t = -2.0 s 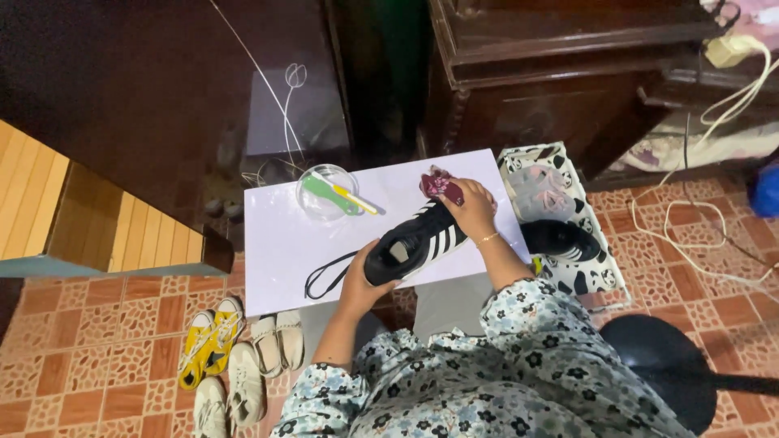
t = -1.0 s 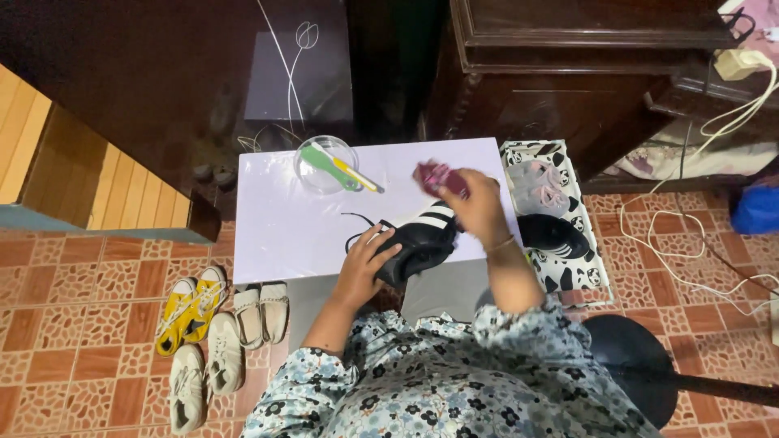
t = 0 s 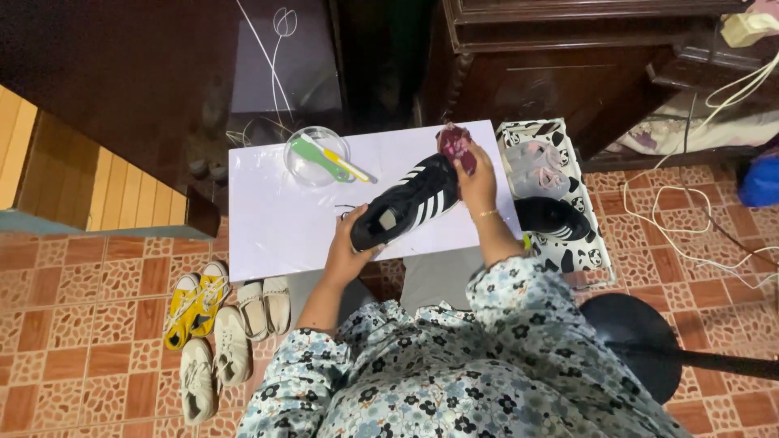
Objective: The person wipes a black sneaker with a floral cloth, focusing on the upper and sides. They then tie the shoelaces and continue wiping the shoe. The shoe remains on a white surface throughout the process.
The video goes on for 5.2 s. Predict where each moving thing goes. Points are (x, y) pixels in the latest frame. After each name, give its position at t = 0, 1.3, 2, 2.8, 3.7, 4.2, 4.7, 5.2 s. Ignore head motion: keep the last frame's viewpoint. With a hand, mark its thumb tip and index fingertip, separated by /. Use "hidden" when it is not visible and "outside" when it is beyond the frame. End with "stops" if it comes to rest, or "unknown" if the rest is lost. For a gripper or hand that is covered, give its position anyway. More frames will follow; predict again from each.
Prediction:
maroon floral cloth: (456, 147) (378, 223) (375, 224) (369, 220) (430, 146) (423, 166) (434, 163) (439, 152)
right hand: (452, 163)/(464, 145) (365, 253)/(373, 223) (373, 247)/(375, 227) (374, 240)/(376, 215) (435, 160)/(436, 127) (418, 178)/(421, 155) (416, 167)/(431, 145) (435, 153)/(445, 145)

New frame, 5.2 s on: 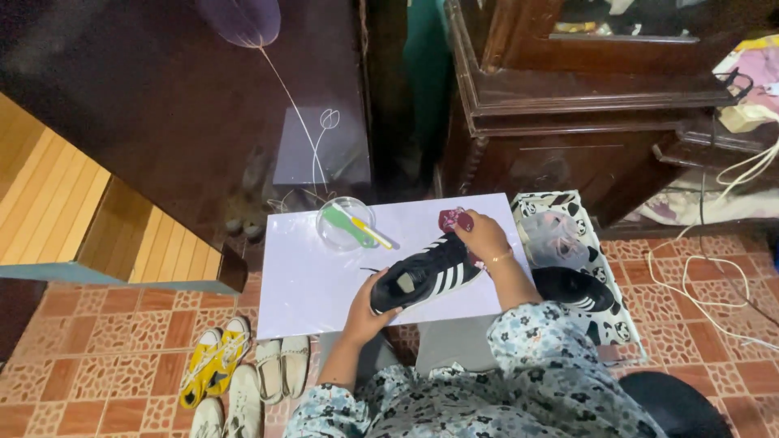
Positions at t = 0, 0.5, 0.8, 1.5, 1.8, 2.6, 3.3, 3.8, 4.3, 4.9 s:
black sneaker with white stripes: (428, 273) (427, 269) (424, 269) (425, 271) (424, 274) (428, 279) (425, 278) (439, 275) (466, 270) (434, 274)
maroon floral cloth: (456, 223) (484, 229) (482, 232) (468, 233) (475, 240) (447, 257) (448, 254) (502, 251) (530, 258) (445, 228)
left hand: (404, 308)/(388, 268) (403, 308)/(386, 267) (401, 309)/(384, 269) (401, 308)/(386, 269) (401, 311)/(386, 272) (405, 284)/(415, 257) (407, 274)/(405, 272) (403, 244)/(402, 254) (496, 191)/(498, 197) (414, 302)/(392, 263)
right hand: (452, 224)/(462, 216) (481, 225)/(489, 222) (476, 237)/(488, 227) (465, 245)/(473, 229) (470, 249)/(486, 235) (446, 265)/(449, 246) (448, 264)/(452, 246) (518, 247)/(516, 242) (548, 246)/(547, 244) (443, 243)/(447, 221)

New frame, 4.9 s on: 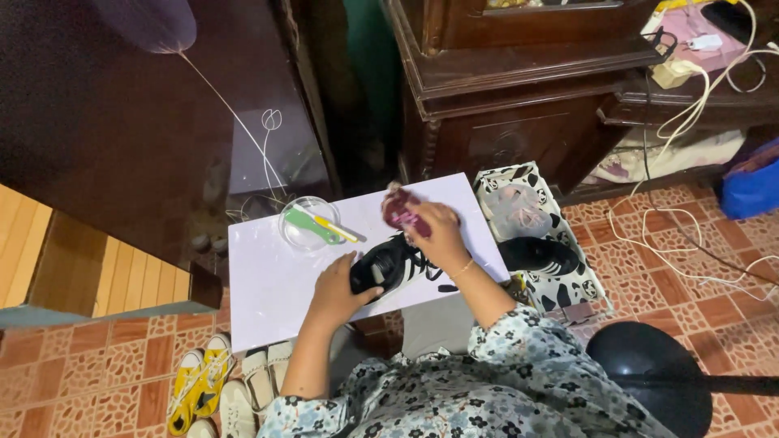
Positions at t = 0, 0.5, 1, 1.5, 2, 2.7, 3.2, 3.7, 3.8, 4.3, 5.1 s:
black sneaker with white stripes: (398, 259) (393, 262) (430, 247) (407, 274) (434, 256) (407, 266) (409, 252) (407, 250) (403, 250) (409, 244) (396, 259)
maroon floral cloth: (405, 213) (408, 225) (381, 268) (404, 235) (412, 259) (445, 201) (467, 234) (465, 245) (440, 250) (399, 293) (455, 227)
left hand: (380, 290)/(355, 254) (379, 301)/(353, 263) (374, 299)/(372, 267) (367, 303)/(375, 273) (371, 301)/(375, 280) (371, 303)/(367, 275) (379, 297)/(359, 266) (389, 294)/(366, 260) (390, 289)/(367, 257) (372, 287)/(357, 259) (369, 303)/(349, 267)
right hand: (406, 228)/(406, 205) (406, 233)/(410, 217) (372, 292)/(367, 272) (404, 241)/(407, 227) (374, 283)/(376, 266) (441, 209)/(451, 199) (467, 227)/(479, 222) (469, 244)/(487, 233) (438, 263)/(452, 243) (403, 318)/(393, 302) (456, 214)/(464, 210)

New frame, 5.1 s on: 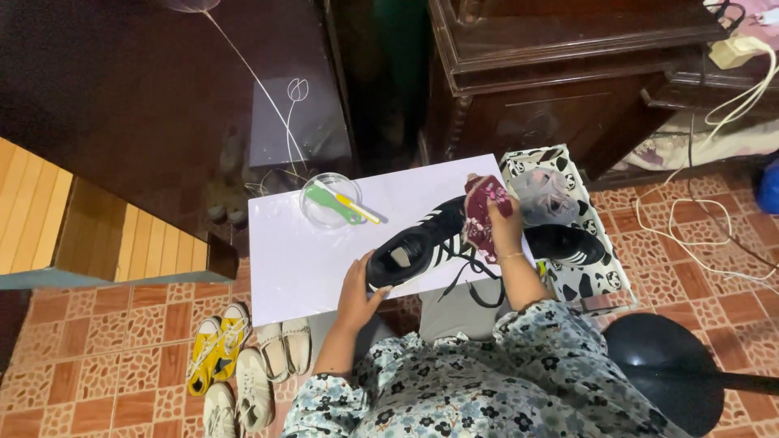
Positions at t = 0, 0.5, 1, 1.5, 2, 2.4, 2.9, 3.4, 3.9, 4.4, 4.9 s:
black sneaker with white stripes: (424, 243) (414, 246) (440, 238) (440, 242) (454, 253) (440, 248) (448, 246) (431, 247) (434, 243) (424, 244) (424, 247)
maroon floral cloth: (484, 213) (448, 246) (343, 298) (363, 290) (380, 298) (351, 307) (413, 286) (462, 233) (483, 223) (462, 226) (463, 237)
left hand: (393, 286)/(375, 248) (430, 312)/(400, 248) (348, 280)/(324, 259) (367, 278)/(357, 251) (397, 268)/(397, 248) (340, 280)/(334, 267) (389, 300)/(397, 233) (427, 286)/(418, 231) (445, 257)/(434, 223) (442, 269)/(430, 225) (444, 253)/(434, 223)
right hand: (486, 199)/(495, 195) (444, 246)/(468, 231) (387, 284)/(385, 248) (385, 275)/(398, 268) (407, 292)/(423, 290) (382, 275)/(397, 272) (410, 335)/(406, 248) (450, 225)/(438, 212) (459, 204)/(459, 203) (436, 207)/(440, 203) (455, 216)/(455, 202)

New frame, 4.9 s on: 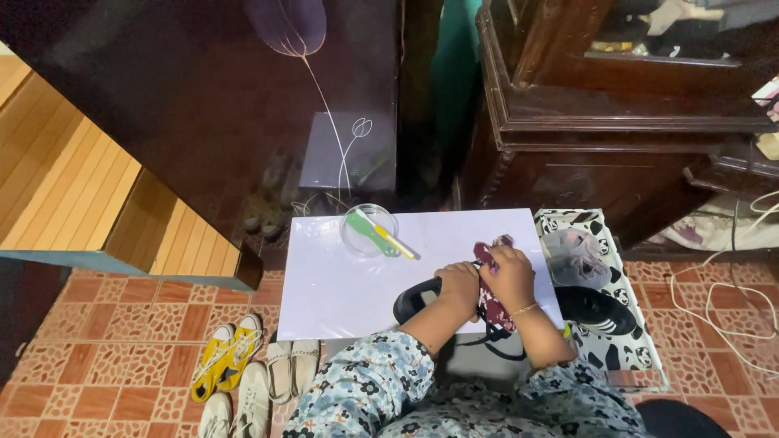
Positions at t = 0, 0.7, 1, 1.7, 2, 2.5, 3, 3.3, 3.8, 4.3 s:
maroon floral cloth: (492, 286) (506, 270) (494, 289) (482, 271) (486, 276) (497, 284) (506, 283) (508, 282) (510, 296) (491, 289)
left hand: (472, 299)/(465, 268) (476, 314)/(474, 265) (448, 333)/(448, 273) (437, 326)/(444, 276) (434, 327)/(445, 279) (427, 328)/(438, 281) stops
right hand: (487, 263)/(488, 250) (504, 267)/(506, 253) (487, 287)/(488, 272) (466, 258)/(472, 253) (472, 243)/(480, 238) (490, 254)/(498, 247) (503, 260)/(511, 256) (511, 264)/(519, 255) (510, 295)/(523, 279) (488, 290)/(492, 270)

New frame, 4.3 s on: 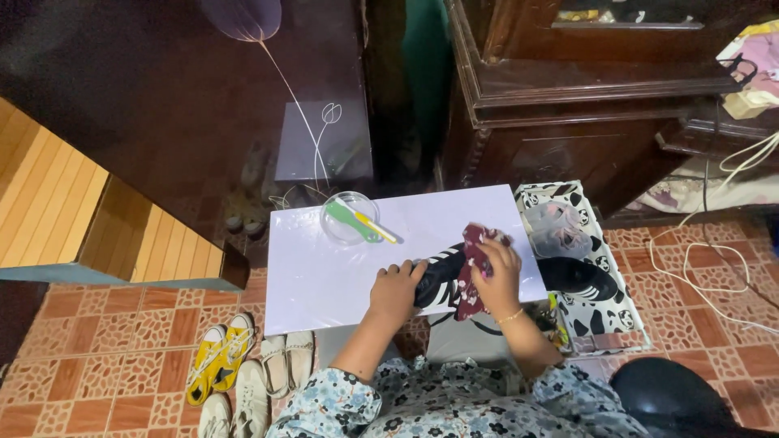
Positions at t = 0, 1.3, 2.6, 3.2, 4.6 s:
maroon floral cloth: (476, 265) (485, 261) (425, 333) (471, 243) (479, 247)
left hand: (417, 310)/(422, 264) (417, 310)/(422, 265) (445, 343)/(407, 292) (473, 302)/(465, 246) (466, 300)/(458, 251)
right hand: (473, 267)/(475, 246) (475, 236)/(486, 228) (449, 355)/(445, 296) (468, 256)/(475, 241) (473, 232)/(484, 224)

